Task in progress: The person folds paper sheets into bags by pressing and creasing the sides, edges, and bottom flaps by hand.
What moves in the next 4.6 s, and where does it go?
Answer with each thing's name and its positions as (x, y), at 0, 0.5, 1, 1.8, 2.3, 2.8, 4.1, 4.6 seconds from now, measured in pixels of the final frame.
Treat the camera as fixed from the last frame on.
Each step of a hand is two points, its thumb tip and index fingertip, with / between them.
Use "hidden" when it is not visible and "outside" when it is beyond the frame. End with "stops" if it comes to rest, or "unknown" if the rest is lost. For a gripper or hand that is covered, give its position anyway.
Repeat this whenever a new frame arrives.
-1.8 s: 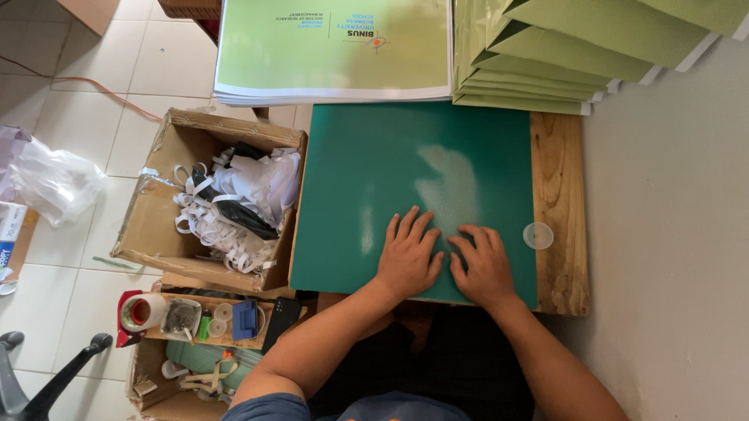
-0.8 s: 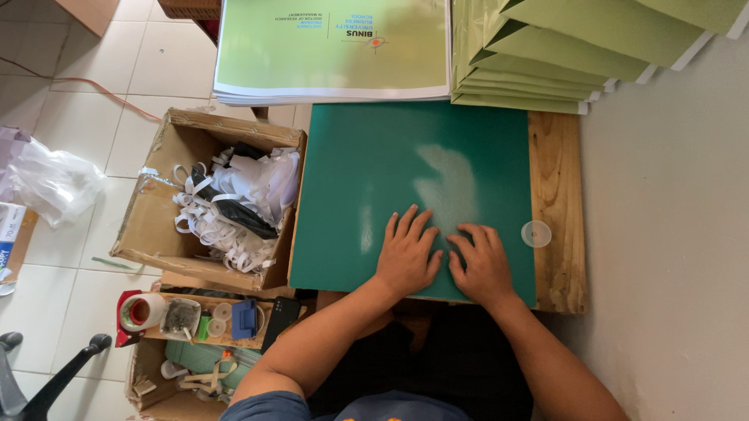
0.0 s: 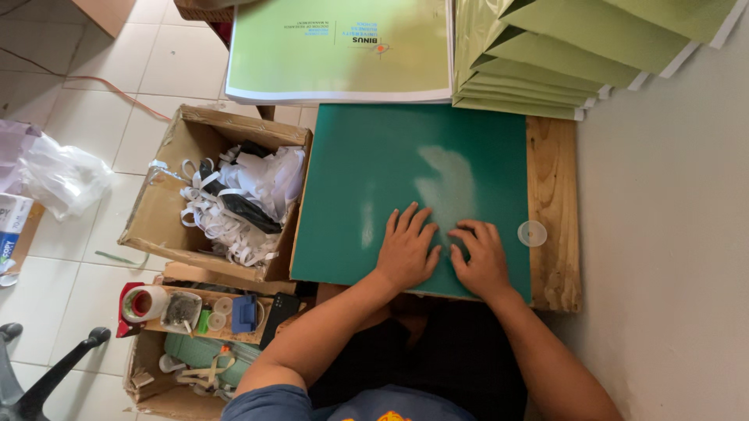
green printed paper bag sheet with white inside: hidden hidden hidden (325, 27) (310, 94) (408, 282) (391, 287) (410, 294)
left hand: (436, 250)/(434, 226) (437, 250)/(435, 227) (437, 249)/(434, 228) (428, 236)/(421, 207) (365, 143)/(367, 123) (390, 289)/(401, 267) (410, 196)/(409, 161) (413, 196)/(413, 170)
right hand: (453, 248)/(452, 234) (452, 250)/(451, 236) (510, 228)/(516, 207) (514, 227)/(521, 207) (508, 235)/(521, 214) (454, 257)/(459, 220) (430, 372)/(433, 349) (433, 212)/(433, 200)

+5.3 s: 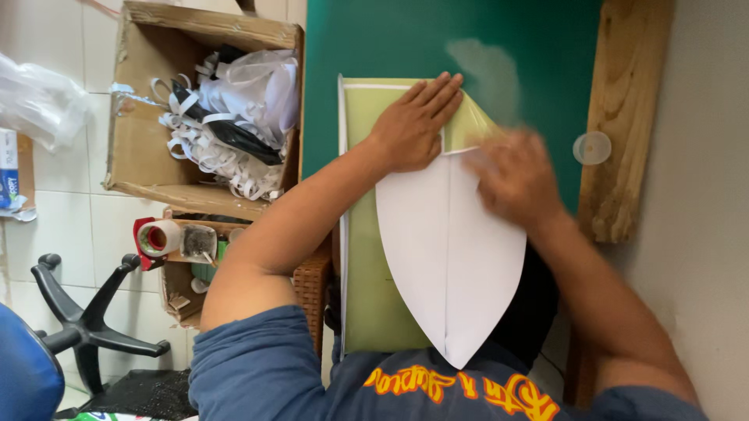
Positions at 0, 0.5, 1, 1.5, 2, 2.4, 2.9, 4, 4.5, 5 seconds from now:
green printed paper bag sheet with white inside: (431, 220) (438, 212) (429, 223) (426, 226) (419, 228) (423, 228) (420, 227) (422, 231) (430, 254) (449, 289)
small round translucent plastic disc: (592, 147) (592, 147) (531, 123) (472, 100) (510, 134) (517, 133) (441, 78) (533, 163) (550, 160) (550, 160)
left hand: (437, 136)/(456, 91) (435, 137)/(455, 90) (449, 148)/(450, 88) (447, 153)/(454, 76) (447, 150)/(449, 74) (451, 153)/(450, 76) (412, 173)/(388, 103) (406, 186)/(389, 131) (389, 169)/(384, 124) (390, 309)/(395, 294)
right hand: (483, 172)/(465, 156) (487, 139)/(467, 120) (538, 163)/(533, 130) (468, 129)/(465, 121) (496, 154)/(488, 143) (499, 155)/(491, 147) (435, 101)/(427, 92) (524, 178)/(519, 165) (522, 239)/(526, 242) (349, 158)/(327, 134)

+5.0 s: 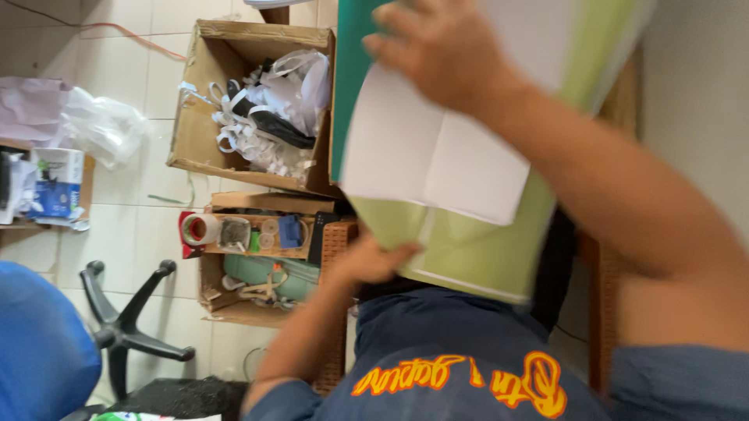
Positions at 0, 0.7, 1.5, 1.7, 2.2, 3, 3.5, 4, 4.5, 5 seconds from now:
green printed paper bag sheet with white inside: (468, 146) (459, 160) (455, 146) (455, 144) (457, 145) (453, 153) (456, 153) (456, 147) (449, 147) (449, 156)
small round translucent plastic disc: (554, 126) (554, 126) (554, 126) (554, 126) (554, 126) (494, 110) (491, 104) (396, 92) (382, 109) (490, 110)
left hand: (416, 244)/(420, 237) (423, 295)/(420, 290) (423, 107)/(432, 56) (423, 99)/(431, 54) (419, 99)/(429, 56) (433, 111)/(430, 37) (439, 108)/(420, 37) (403, 139)/(355, 80) (407, 158)/(357, 87) (433, 149)/(428, 95)
right hand: (386, 69)/(370, 50) (412, 96)/(423, 73) (468, 94)/(448, 80) (463, 90)/(445, 75) (463, 90)/(445, 78) (491, 112)/(486, 105) (478, 105)/(469, 95) (398, 95)/(387, 87) (392, 102)/(386, 99) (488, 118)/(476, 106)

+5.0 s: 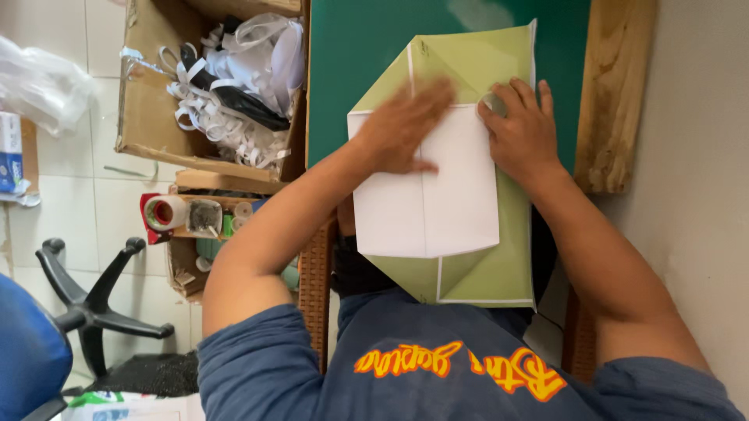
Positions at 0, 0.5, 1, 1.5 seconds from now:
green printed paper bag sheet with white inside: (447, 170) (433, 109) (436, 102) (444, 108)
small round translucent plastic disc: (495, 105) (585, 102) (535, 67) (488, 33)
left hand: (429, 163)/(424, 95) (424, 125)/(365, 78) (422, 125)/(363, 79) (423, 128)/(356, 82)
right hand: (494, 124)/(480, 110) (561, 114)/(560, 106) (347, 6)/outside (473, 64)/(473, 39)

